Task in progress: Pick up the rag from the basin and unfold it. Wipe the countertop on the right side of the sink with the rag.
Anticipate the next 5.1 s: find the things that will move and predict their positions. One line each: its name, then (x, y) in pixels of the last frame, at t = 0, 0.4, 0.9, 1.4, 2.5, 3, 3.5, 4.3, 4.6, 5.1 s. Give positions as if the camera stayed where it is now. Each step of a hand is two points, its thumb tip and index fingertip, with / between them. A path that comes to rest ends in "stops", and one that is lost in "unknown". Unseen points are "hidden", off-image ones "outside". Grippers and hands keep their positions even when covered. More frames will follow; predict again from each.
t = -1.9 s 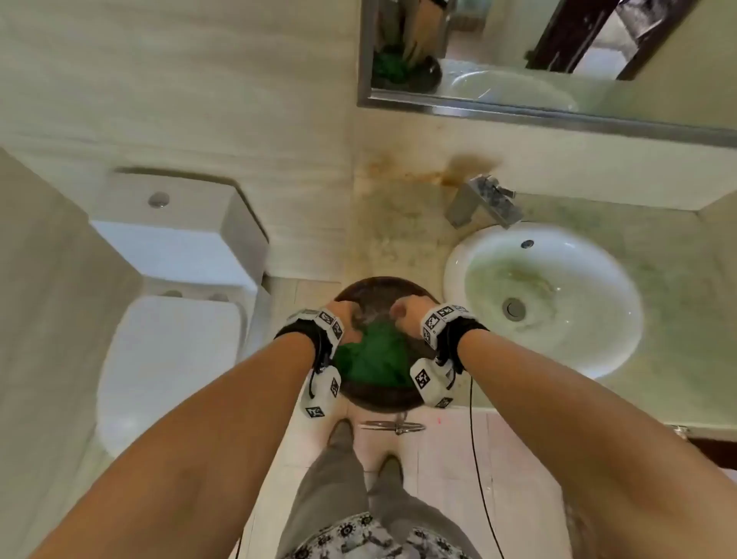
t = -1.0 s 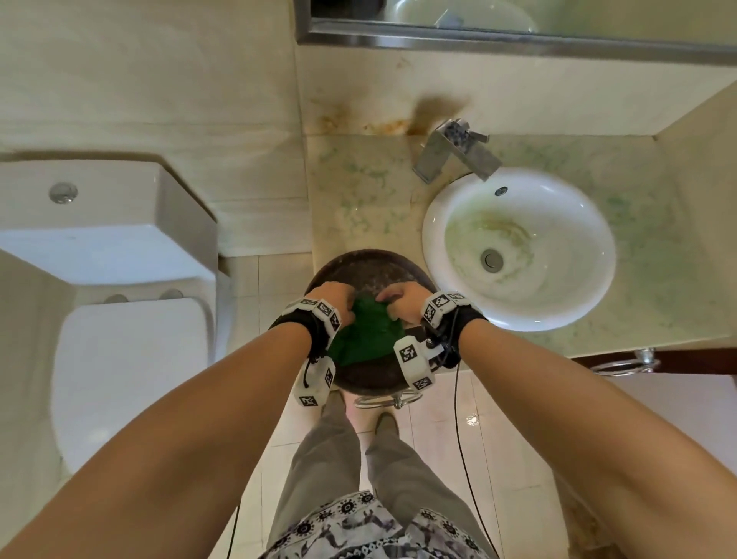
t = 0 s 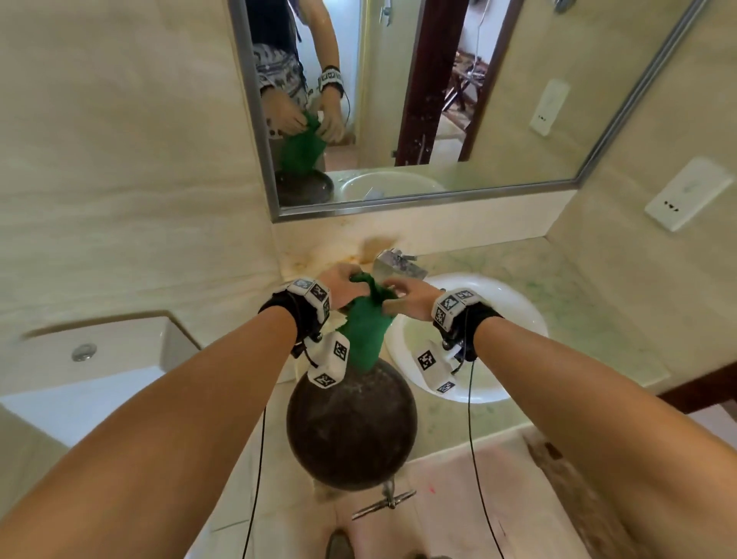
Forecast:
green rag: (366, 323) (393, 305) (463, 318) (487, 318) (461, 354) (442, 375) (448, 390) (429, 396) (427, 403) (429, 415)
left hand: (369, 289)/(366, 289) (378, 274)/(371, 271) (445, 290)/(441, 295) (466, 302)/(438, 270) (451, 317)/(426, 343) (432, 365)/(425, 357) (413, 400)/(405, 387) (405, 443)/(387, 389) (417, 442)/(388, 389) (415, 451)/(387, 390)
right hand: (380, 310)/(377, 289) (415, 295)/(399, 286) (462, 267)/(455, 261) (491, 297)/(484, 243) (453, 331)/(443, 317) (438, 367)/(435, 358) (455, 392)/(445, 377) (437, 410)/(424, 393) (435, 419)/(422, 402) (433, 450)/(421, 418)

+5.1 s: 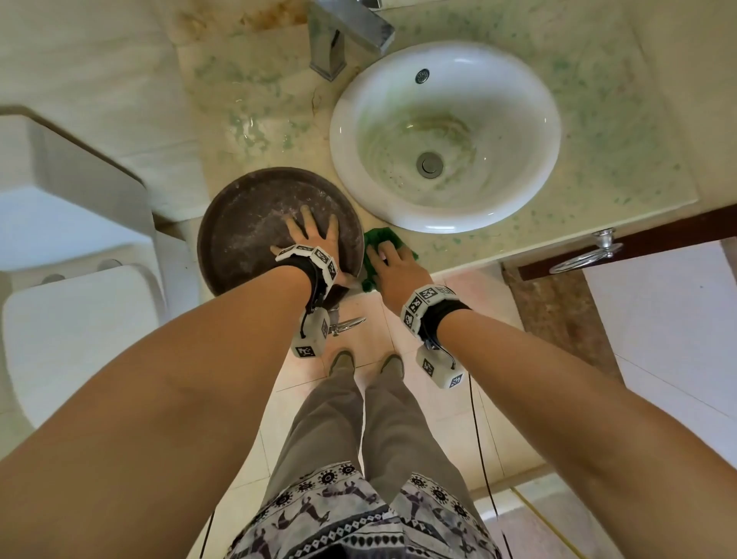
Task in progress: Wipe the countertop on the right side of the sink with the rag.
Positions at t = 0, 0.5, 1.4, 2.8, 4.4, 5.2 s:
green rag: (379, 247) (408, 239) (411, 240) (453, 242) (468, 221) (508, 222)
left hand: (360, 285)/(332, 216) (360, 285)/(332, 216) (353, 280)/(337, 212) (429, 270)/(392, 239) (421, 261)/(383, 231) (492, 266)/(484, 201)
right hand: (382, 283)/(372, 249) (416, 263)/(410, 236) (422, 278)/(409, 237) (467, 265)/(447, 240) (473, 245)/(460, 219) (518, 246)/(501, 224)

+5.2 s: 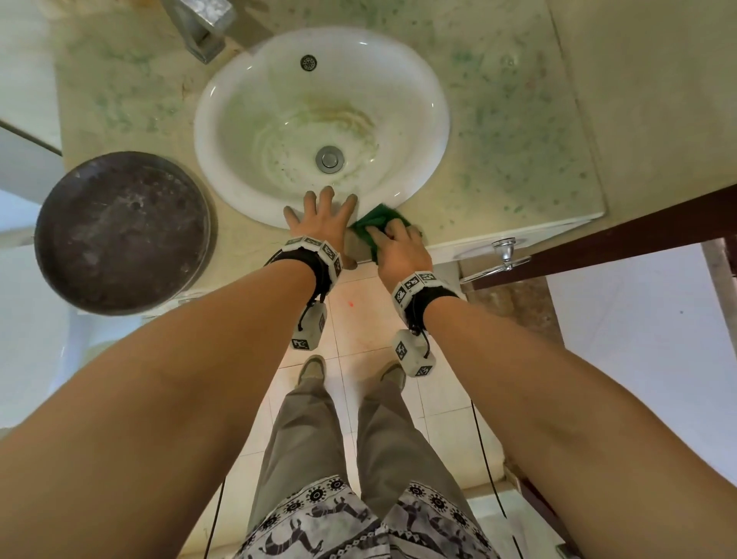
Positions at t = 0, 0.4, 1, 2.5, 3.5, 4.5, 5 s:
green rag: (375, 224) (446, 197) (428, 201) (442, 213) (454, 172) (545, 188) (485, 193)
left hand: (354, 270)/(349, 199) (354, 267)/(349, 201) (348, 266)/(349, 205) (388, 243)/(381, 182) (437, 248)/(413, 172) (429, 236)/(405, 185) (421, 228)/(409, 197)
right hand: (384, 250)/(371, 226) (447, 228)/(444, 195) (423, 230)/(421, 196) (449, 232)/(437, 208) (457, 195)/(448, 169) (544, 213)/(540, 184) (483, 218)/(478, 189)

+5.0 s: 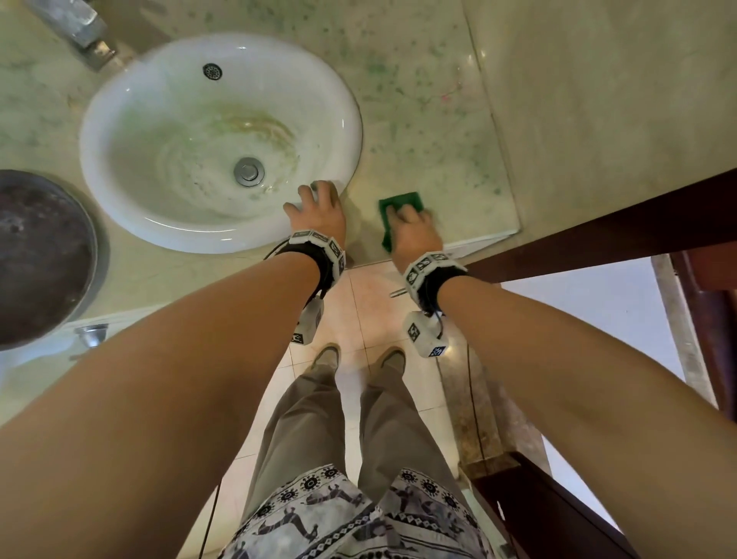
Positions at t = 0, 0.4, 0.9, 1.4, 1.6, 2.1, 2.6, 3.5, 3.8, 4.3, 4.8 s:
green rag: (397, 211) (396, 215) (494, 202) (485, 164) (474, 166) (429, 202) (436, 169) (450, 180) (454, 181) (443, 194) (483, 160)
right hand: (396, 236)/(392, 206) (400, 235)/(390, 214) (487, 223)/(496, 198) (470, 184)/(497, 157) (461, 188)/(477, 158) (435, 219)/(423, 196) (435, 188)/(431, 163) (454, 204)/(441, 177) (456, 205)/(448, 177) (446, 221)/(439, 189) (475, 183)/(490, 155)

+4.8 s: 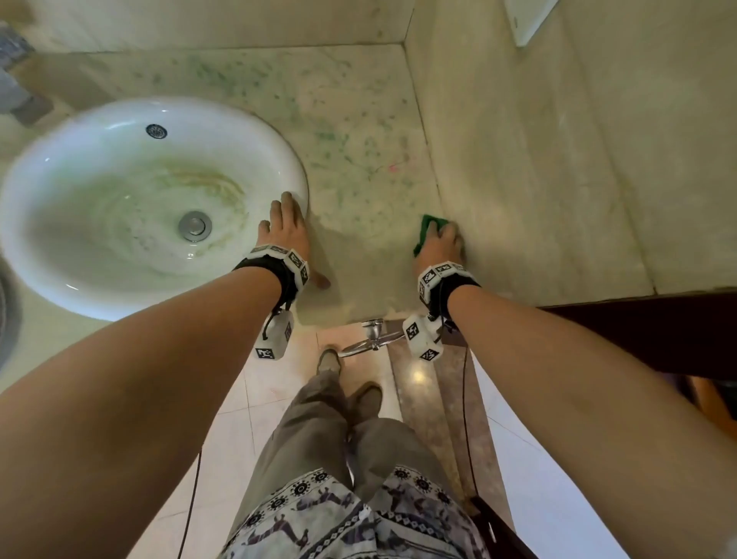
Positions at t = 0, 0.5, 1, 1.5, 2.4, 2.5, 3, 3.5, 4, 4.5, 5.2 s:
green rag: (428, 229) (415, 197) (374, 238) (366, 241) (324, 181) (325, 182) (332, 237) (331, 177) (362, 229) (414, 204) (377, 161)
left hand: (330, 283)/(288, 197) (327, 286)/(289, 202) (325, 286)/(290, 201) (331, 290)/(288, 205) (327, 289)/(288, 203) (327, 290)/(289, 203) (329, 287)/(288, 204) (326, 288)/(289, 203) (320, 267)/(295, 207) (334, 237)/(288, 164) (335, 237)/(291, 161)
right hand: (420, 252)/(435, 225) (407, 222)/(415, 191) (384, 252)/(368, 230) (372, 256)/(361, 229) (341, 205)/(314, 176) (341, 207)/(317, 178) (349, 255)/(319, 239) (344, 201)/(323, 173) (374, 241)/(355, 220) (400, 223)/(420, 194) (377, 177)/(377, 149)

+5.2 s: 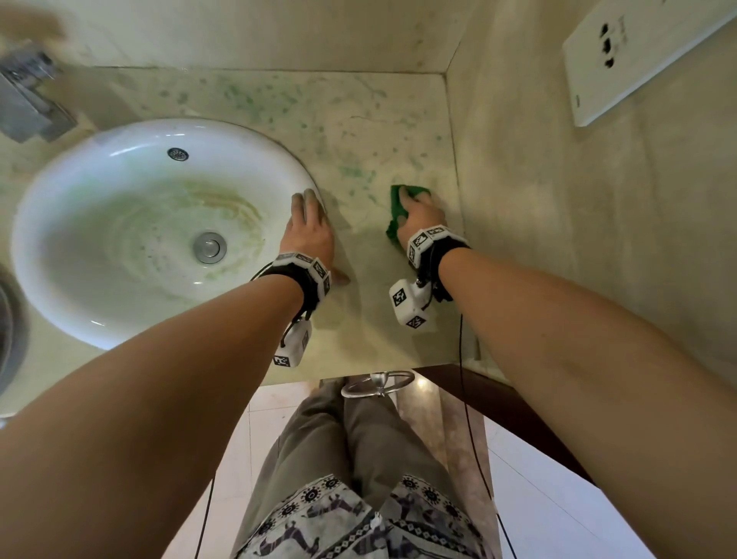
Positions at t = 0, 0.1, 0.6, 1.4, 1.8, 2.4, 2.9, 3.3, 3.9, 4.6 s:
green rag: (403, 203) (391, 213) (440, 201) (405, 204) (400, 178) (371, 209) (348, 217) (344, 205) (338, 219) (314, 162)
left hand: (350, 283)/(312, 199) (350, 283)/(312, 198) (349, 283)/(311, 200) (353, 280)/(311, 197) (350, 284)/(310, 199) (342, 280)/(312, 203) (319, 241)/(288, 153) (326, 239)/(293, 152) (320, 240)/(288, 151) (324, 237)/(294, 153)
right hand: (400, 220)/(404, 188) (394, 227)/(390, 197) (420, 221)/(445, 191) (400, 230)/(403, 192) (395, 205)/(397, 168) (381, 222)/(363, 197) (352, 231)/(337, 217) (348, 206)/(338, 188) (349, 226)/(334, 215) (320, 172)/(307, 154)

